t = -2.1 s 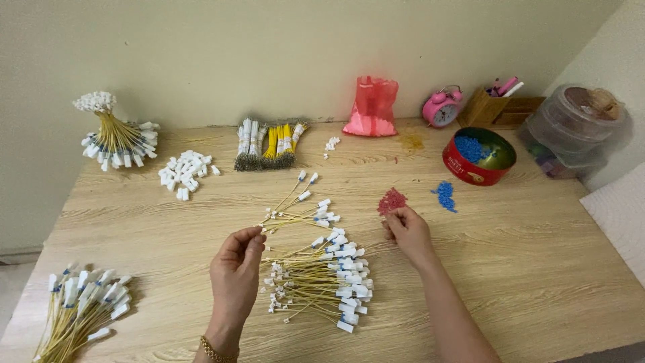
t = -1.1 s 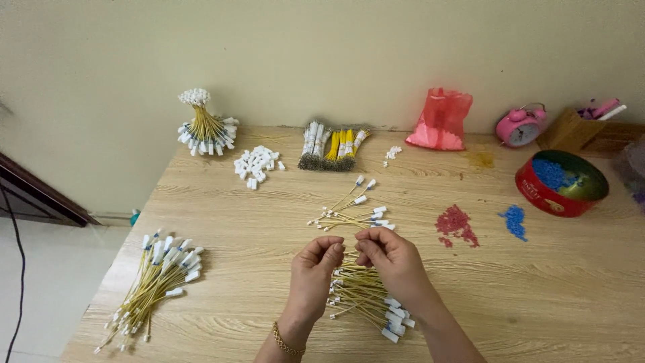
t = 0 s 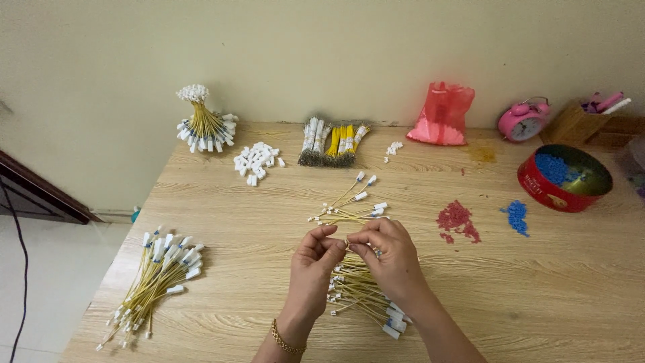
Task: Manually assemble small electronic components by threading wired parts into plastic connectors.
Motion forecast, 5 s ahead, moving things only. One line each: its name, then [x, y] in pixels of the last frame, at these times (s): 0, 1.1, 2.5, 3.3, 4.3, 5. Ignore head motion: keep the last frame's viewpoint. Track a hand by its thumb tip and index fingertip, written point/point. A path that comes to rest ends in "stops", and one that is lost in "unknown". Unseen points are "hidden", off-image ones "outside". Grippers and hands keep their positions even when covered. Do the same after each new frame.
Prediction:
yellow wire with white connectors: [359, 248] [358, 254] [343, 254] hidden hidden hidden
yellow wire with white connectors: hidden hidden [348, 217] [358, 222] [359, 248] [358, 254]
left hand: [340, 243]/[336, 230] [336, 252]/[335, 232] [315, 221]/[314, 220] [331, 231]/[335, 226] [341, 244]/[340, 232] [345, 252]/[345, 236]
right hand: [352, 248]/[352, 240] [349, 252]/[346, 247] [445, 251]/[441, 246] [359, 242]/[355, 235] [352, 249]/[354, 244] [357, 253]/[352, 248]

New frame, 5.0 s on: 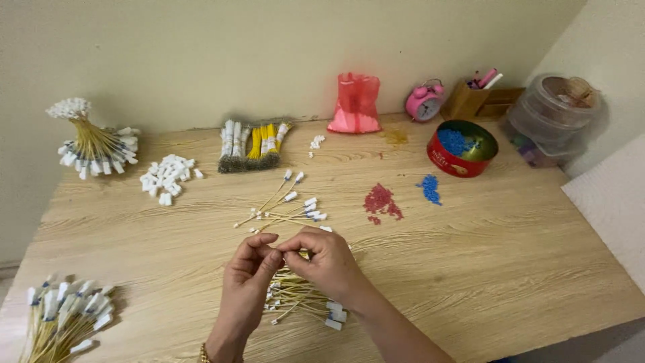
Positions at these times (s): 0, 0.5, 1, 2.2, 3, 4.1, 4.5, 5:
yellow wire with white connectors: [280, 197] [280, 197] [280, 197] [280, 197] [285, 203] [280, 250] [289, 253] [282, 254]
left hand: [278, 255]/[276, 239] [260, 260]/[258, 257] [248, 241]/[242, 234] [239, 223]/[234, 216] [258, 218]/[258, 214] [261, 256]/[257, 238] [267, 257]/[265, 239] [252, 256]/[253, 251]
right hand: [287, 255]/[282, 251] [386, 228]/[378, 211] [376, 219]/[367, 207] [351, 201]/[353, 199] [303, 230]/[296, 226] [271, 258]/[272, 251] [278, 256]/[269, 252] [362, 220]/[371, 215]

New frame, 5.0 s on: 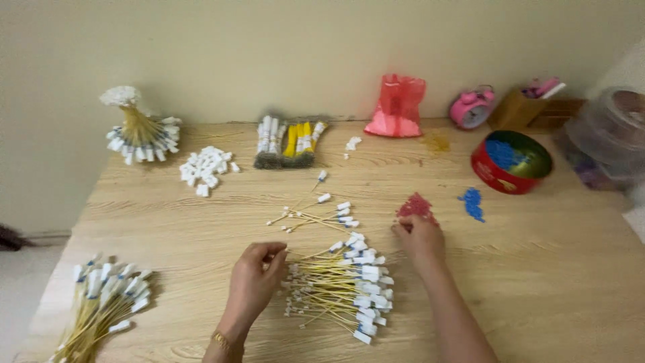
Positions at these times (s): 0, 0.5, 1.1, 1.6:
left hand: [282, 257]/[283, 251] [280, 212]/[282, 205] [280, 211]/[280, 209] [274, 211]/[271, 202]
right hand: [394, 227]/[403, 223] [404, 234]/[406, 238] [397, 247]/[392, 241] [328, 230]/[324, 223]

